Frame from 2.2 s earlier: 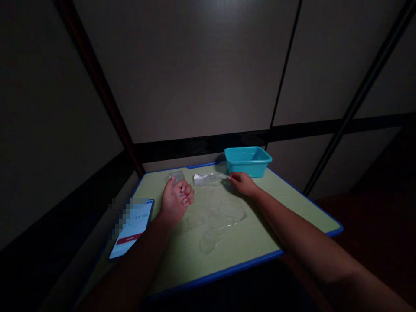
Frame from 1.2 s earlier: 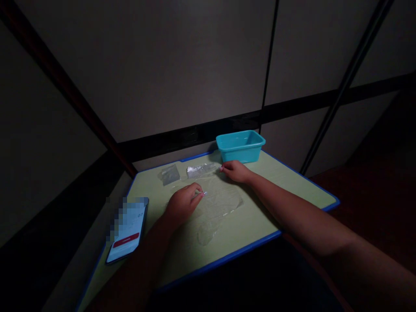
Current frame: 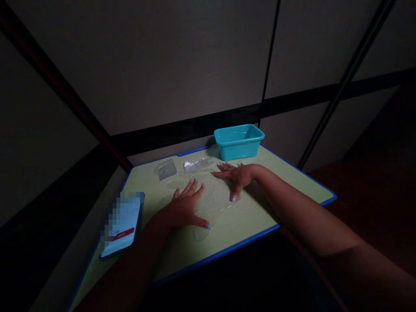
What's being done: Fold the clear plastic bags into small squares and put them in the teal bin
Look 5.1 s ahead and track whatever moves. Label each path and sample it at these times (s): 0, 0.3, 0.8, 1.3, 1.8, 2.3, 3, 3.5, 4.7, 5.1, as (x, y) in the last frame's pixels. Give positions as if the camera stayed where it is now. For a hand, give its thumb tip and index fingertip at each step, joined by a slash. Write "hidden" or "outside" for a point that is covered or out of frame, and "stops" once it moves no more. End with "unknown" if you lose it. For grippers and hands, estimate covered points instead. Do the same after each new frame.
left hand: (208, 229)/(204, 185) (208, 227)/(204, 185) (208, 210)/(203, 183) (197, 192)/(186, 178) (202, 199)/(191, 180) unknown
right hand: (235, 203)/(214, 172) (238, 205)/(213, 174) (223, 196)/(213, 171) (222, 194)/(214, 171) (222, 192)/(215, 169) (219, 183)/(216, 166) (217, 183)/(215, 166) (218, 185)/(215, 167) (218, 170)/(214, 161) (222, 170)/(216, 169)

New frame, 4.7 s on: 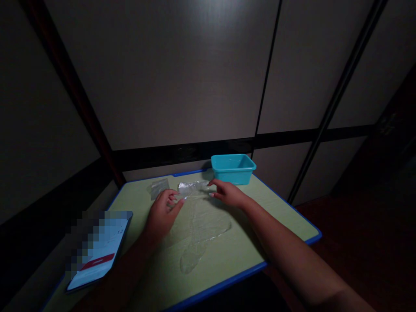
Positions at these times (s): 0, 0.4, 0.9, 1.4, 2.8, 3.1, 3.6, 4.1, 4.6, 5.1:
left hand: (183, 199)/(179, 195) (183, 204)/(181, 206) (172, 196)/(167, 199) (180, 214)/(177, 215) (179, 214)/(182, 210) (195, 244)/(198, 210) (191, 266)/(199, 212) (199, 254)/(202, 214) (202, 238)/(207, 212) (198, 233)/(209, 233)
right hand: (212, 195)/(209, 186) (216, 195)/(210, 194) (218, 190)/(211, 190) (218, 195)/(211, 198) (218, 199)/(211, 202) (217, 198)/(211, 201) (217, 198)/(210, 201) (217, 199)/(211, 201) (216, 200)/(210, 201) (210, 204)/(210, 199)

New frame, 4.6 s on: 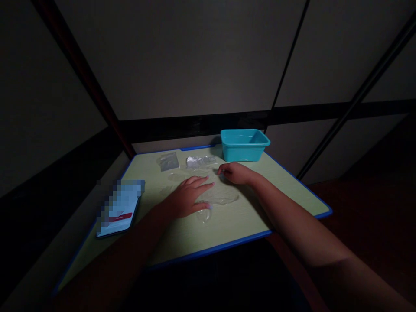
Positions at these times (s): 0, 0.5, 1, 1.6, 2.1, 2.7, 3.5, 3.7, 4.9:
left hand: (210, 206)/(214, 184) (206, 202)/(216, 203) (210, 206)/(215, 203) (201, 224)/(207, 184) (202, 221)/(205, 184) (204, 193)/(208, 189) (204, 194)/(207, 177) (204, 192)/(207, 174) (202, 179)/(200, 170)
right hand: (224, 174)/(218, 175) (218, 178)/(218, 174) (218, 179)/(218, 174) (218, 180)/(218, 174) (218, 180)/(218, 174) (218, 180)/(218, 174) (219, 178)/(218, 174) (218, 173)/(219, 173) (215, 167)/(218, 174)

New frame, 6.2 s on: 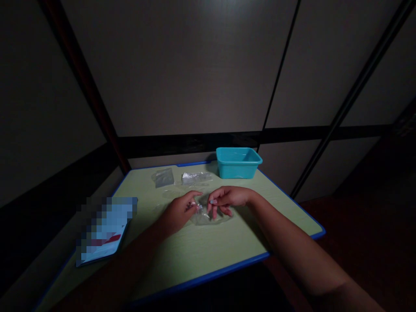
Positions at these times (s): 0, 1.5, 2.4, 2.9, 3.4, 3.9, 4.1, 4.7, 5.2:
left hand: (198, 207)/(202, 197) (198, 204)/(202, 196) (195, 204)/(200, 197) (192, 203)/(198, 198) (192, 204)/(196, 204) (193, 204)/(198, 205) (193, 204)/(198, 206) (193, 204)/(198, 205) (191, 206)/(199, 210)
right hand: (212, 204)/(210, 210) (213, 212)/(210, 222) (210, 209)/(206, 219) (211, 205)/(205, 216) (212, 185)/(208, 185) (224, 176)/(206, 174) (235, 198)/(203, 187) (230, 161)/(211, 163) (218, 176)/(207, 182)

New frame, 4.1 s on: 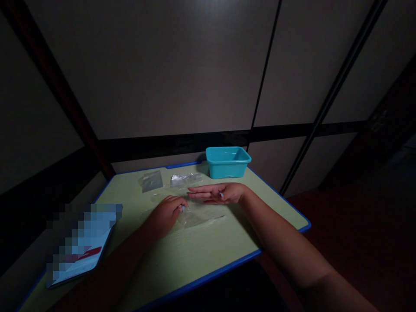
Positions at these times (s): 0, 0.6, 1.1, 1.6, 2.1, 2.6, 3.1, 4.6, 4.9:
left hand: (182, 207)/(187, 209) (181, 207)/(187, 209) (179, 210)/(188, 213) (188, 213)/(184, 191) (175, 198)/(160, 183) (188, 209)/(175, 178) (192, 219)/(192, 196) (189, 212)/(183, 190) (187, 210)/(177, 187)
right hand: (222, 200)/(191, 190) (218, 162)/(199, 165) (206, 177)/(196, 184) (202, 204)/(193, 174) (204, 217)/(195, 179) (199, 183)/(198, 165) (207, 171)/(192, 170) (198, 223)/(188, 193) (196, 226)/(187, 195)

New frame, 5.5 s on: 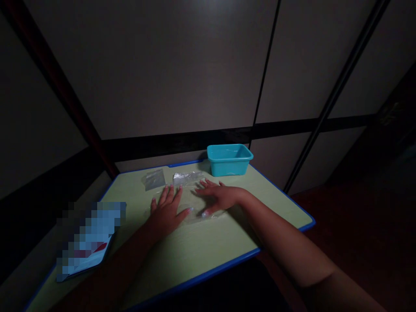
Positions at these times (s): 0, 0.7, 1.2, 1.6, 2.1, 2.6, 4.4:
left hand: (187, 207)/(181, 188) (196, 221)/(194, 197) (195, 215)/(195, 195) (192, 214)/(193, 196) (192, 215)/(195, 200) (185, 206)/(185, 194) (174, 197)/(170, 189)
right hand: (205, 218)/(194, 191) (216, 223)/(220, 217) (206, 211)/(212, 211) (198, 205)/(197, 213) (202, 205)/(212, 216) (205, 184)/(210, 190) (210, 188)/(213, 186)

